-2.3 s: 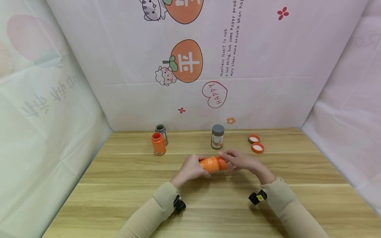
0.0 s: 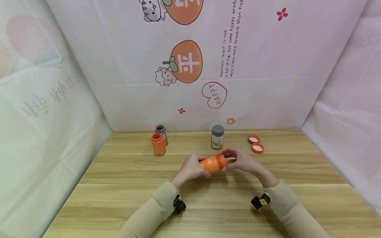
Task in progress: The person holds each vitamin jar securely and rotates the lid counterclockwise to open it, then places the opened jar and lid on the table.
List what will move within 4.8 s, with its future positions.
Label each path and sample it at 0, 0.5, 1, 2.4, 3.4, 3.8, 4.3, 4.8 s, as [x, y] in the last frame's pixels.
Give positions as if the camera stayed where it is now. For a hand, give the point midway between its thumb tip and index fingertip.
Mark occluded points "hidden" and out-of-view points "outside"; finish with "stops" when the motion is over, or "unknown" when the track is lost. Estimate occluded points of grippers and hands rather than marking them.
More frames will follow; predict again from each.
orange vitamin jar: [210, 165] [209, 164] [208, 163] [199, 159] [188, 158] [183, 157] [176, 156] [170, 155]
orange jar lid: [223, 161] [224, 159] [225, 158] [230, 158] [240, 159] [245, 159] [251, 159] [255, 160]
left hand: [214, 168] [213, 168] [213, 167] [205, 162] [194, 160] [189, 159] [182, 157] [175, 156]
right hand: [224, 162] [225, 160] [226, 159] [232, 158] [241, 158] [246, 158] [252, 158] [256, 157]

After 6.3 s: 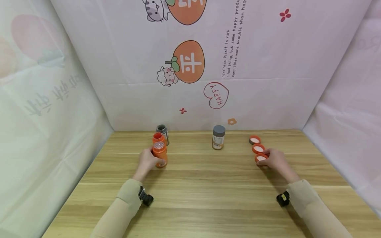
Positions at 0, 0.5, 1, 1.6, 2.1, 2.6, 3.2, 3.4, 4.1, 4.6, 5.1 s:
left hand: [165, 155] [163, 155] [162, 155] [162, 155] [161, 154] [161, 156] [158, 161] [158, 162] [166, 166] [175, 164] [182, 160]
right hand: [264, 159] [265, 159] [267, 160] [267, 160] [268, 160] [270, 161] [272, 163] [273, 164] [269, 168] [262, 171] [253, 167]

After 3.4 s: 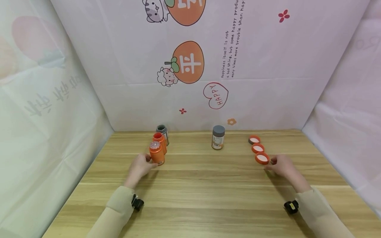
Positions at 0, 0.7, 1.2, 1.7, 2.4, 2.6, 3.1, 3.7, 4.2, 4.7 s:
left hand: [158, 162] [166, 166] [174, 164] [182, 160] [193, 153] [195, 152] [200, 148] [207, 146] [212, 144] [217, 143]
right hand: [272, 164] [268, 168] [261, 170] [253, 166] [246, 160] [244, 159] [240, 156] [239, 153] stops

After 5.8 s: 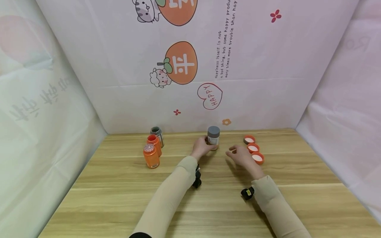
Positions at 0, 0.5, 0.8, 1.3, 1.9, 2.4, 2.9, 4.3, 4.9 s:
gray vitamin jar with white label: [213, 142] [213, 142] [213, 143] [209, 145] [205, 146] [201, 149] [201, 152] [202, 162] [202, 163]
gray jar lid: [214, 132] [213, 132] [213, 133] [211, 134] [209, 136] [208, 140] [208, 144] [212, 156] [213, 157]
left hand: [218, 143] [218, 142] [218, 143] [214, 146] [208, 149] [205, 152] [204, 155] [204, 165] [205, 167]
right hand: [232, 150] [232, 150] [232, 150] [231, 151] [228, 150] [224, 148] [221, 149] [213, 148] [213, 151]

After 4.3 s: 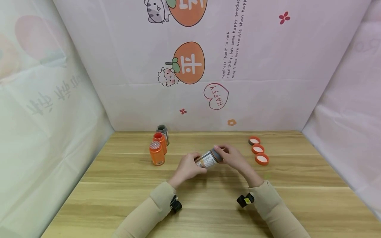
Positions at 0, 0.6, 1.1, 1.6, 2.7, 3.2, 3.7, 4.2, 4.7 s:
right hand: [218, 147] [218, 151] [219, 151] [219, 151] [220, 153] stops

